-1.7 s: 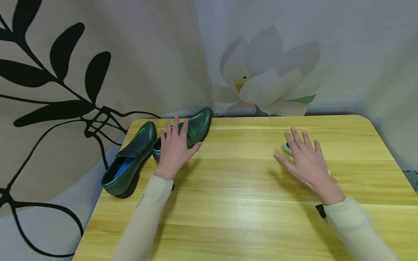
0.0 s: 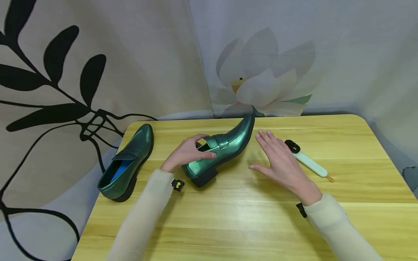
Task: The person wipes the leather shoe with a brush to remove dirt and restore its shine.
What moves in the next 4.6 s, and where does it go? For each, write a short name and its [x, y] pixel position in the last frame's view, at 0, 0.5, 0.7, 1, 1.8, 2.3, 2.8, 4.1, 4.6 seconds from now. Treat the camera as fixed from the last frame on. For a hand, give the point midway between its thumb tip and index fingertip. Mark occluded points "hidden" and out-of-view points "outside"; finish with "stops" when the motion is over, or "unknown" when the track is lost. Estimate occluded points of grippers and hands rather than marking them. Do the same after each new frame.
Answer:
green leather loafer: [223, 148] [235, 155] [235, 155] [236, 156] [236, 157] [239, 156] [238, 155] [249, 153] [263, 153]
pale green shoe brush with black bristles: [306, 159] [306, 159] [306, 159] [306, 159] [306, 159] [306, 159] [301, 154] [324, 143] [319, 144]
left hand: [209, 145] [223, 150] [224, 151] [223, 150] [215, 151] [215, 151] [214, 151] [224, 151] [241, 150]
right hand: [249, 151] [241, 154] [242, 156] [242, 156] [245, 156] [292, 146] [296, 156] [313, 147] [307, 150]

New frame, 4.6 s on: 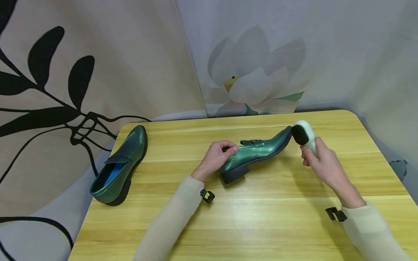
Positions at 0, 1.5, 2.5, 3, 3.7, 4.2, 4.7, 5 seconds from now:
green leather loafer: [256, 152] [256, 151] [256, 152] [255, 150] [255, 150] [258, 148] [258, 148] [248, 160]
pale green shoe brush with black bristles: [310, 142] [248, 169] [251, 172] [267, 164] [273, 164] [249, 164] [249, 162] [262, 153]
right hand: [300, 147] [242, 169] [244, 172] [258, 165] [266, 164] [241, 164] [242, 162] [254, 154]

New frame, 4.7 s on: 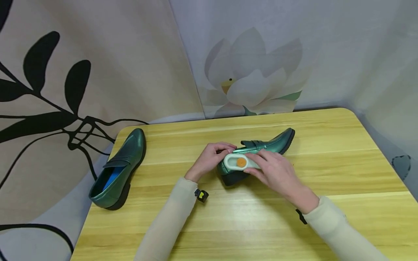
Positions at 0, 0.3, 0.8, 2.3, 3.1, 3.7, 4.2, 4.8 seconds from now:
green leather loafer: [257, 149] [247, 161] [244, 154] [243, 155] [242, 154] [244, 152] stops
pale green shoe brush with black bristles: [248, 163] [261, 153] [271, 157] [268, 154] [268, 159] [269, 161] [265, 166] [277, 162]
right hand: [241, 163] [253, 154] [263, 157] [260, 156] [261, 161] [262, 162] [259, 165] [270, 161]

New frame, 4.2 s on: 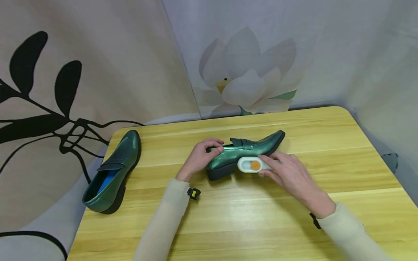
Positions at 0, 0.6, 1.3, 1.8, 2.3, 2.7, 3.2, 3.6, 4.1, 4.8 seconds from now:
pale green shoe brush with black bristles: [261, 166] [273, 162] [281, 158] [276, 154] [286, 144] [281, 151] [283, 151] [296, 140] [291, 143] [298, 134]
right hand: [255, 166] [266, 161] [274, 158] [269, 154] [279, 147] [275, 151] [277, 151] [289, 141] [285, 143] [294, 135]

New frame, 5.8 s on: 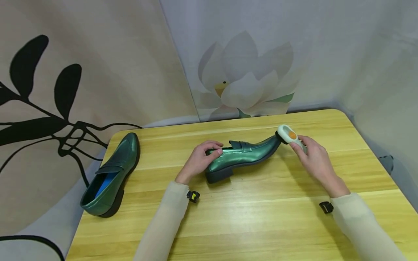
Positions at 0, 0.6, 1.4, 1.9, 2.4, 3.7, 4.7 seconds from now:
pale green shoe brush with black bristles: [297, 141] [270, 154] [288, 143] [290, 144] [295, 139] [300, 134] [298, 135]
right hand: [289, 140] [264, 154] [282, 143] [285, 143] [292, 139] [298, 135] [295, 136]

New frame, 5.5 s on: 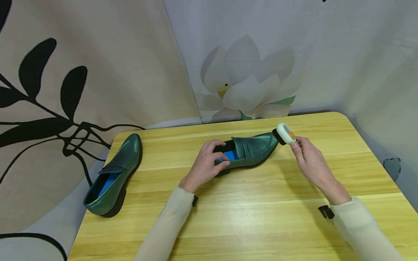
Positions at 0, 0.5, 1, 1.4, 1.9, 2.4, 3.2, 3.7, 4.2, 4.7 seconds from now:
pale green shoe brush with black bristles: [293, 140] [288, 144] [284, 147] [280, 153] [267, 163] [257, 149] [250, 141] [264, 164] [262, 163] [273, 158]
left hand: [224, 163] [224, 151] [225, 152] [227, 154] stops
right hand: [289, 140] [283, 144] [279, 147] [273, 152] [261, 163] [252, 150] [246, 144] [257, 166] [256, 164] [267, 160]

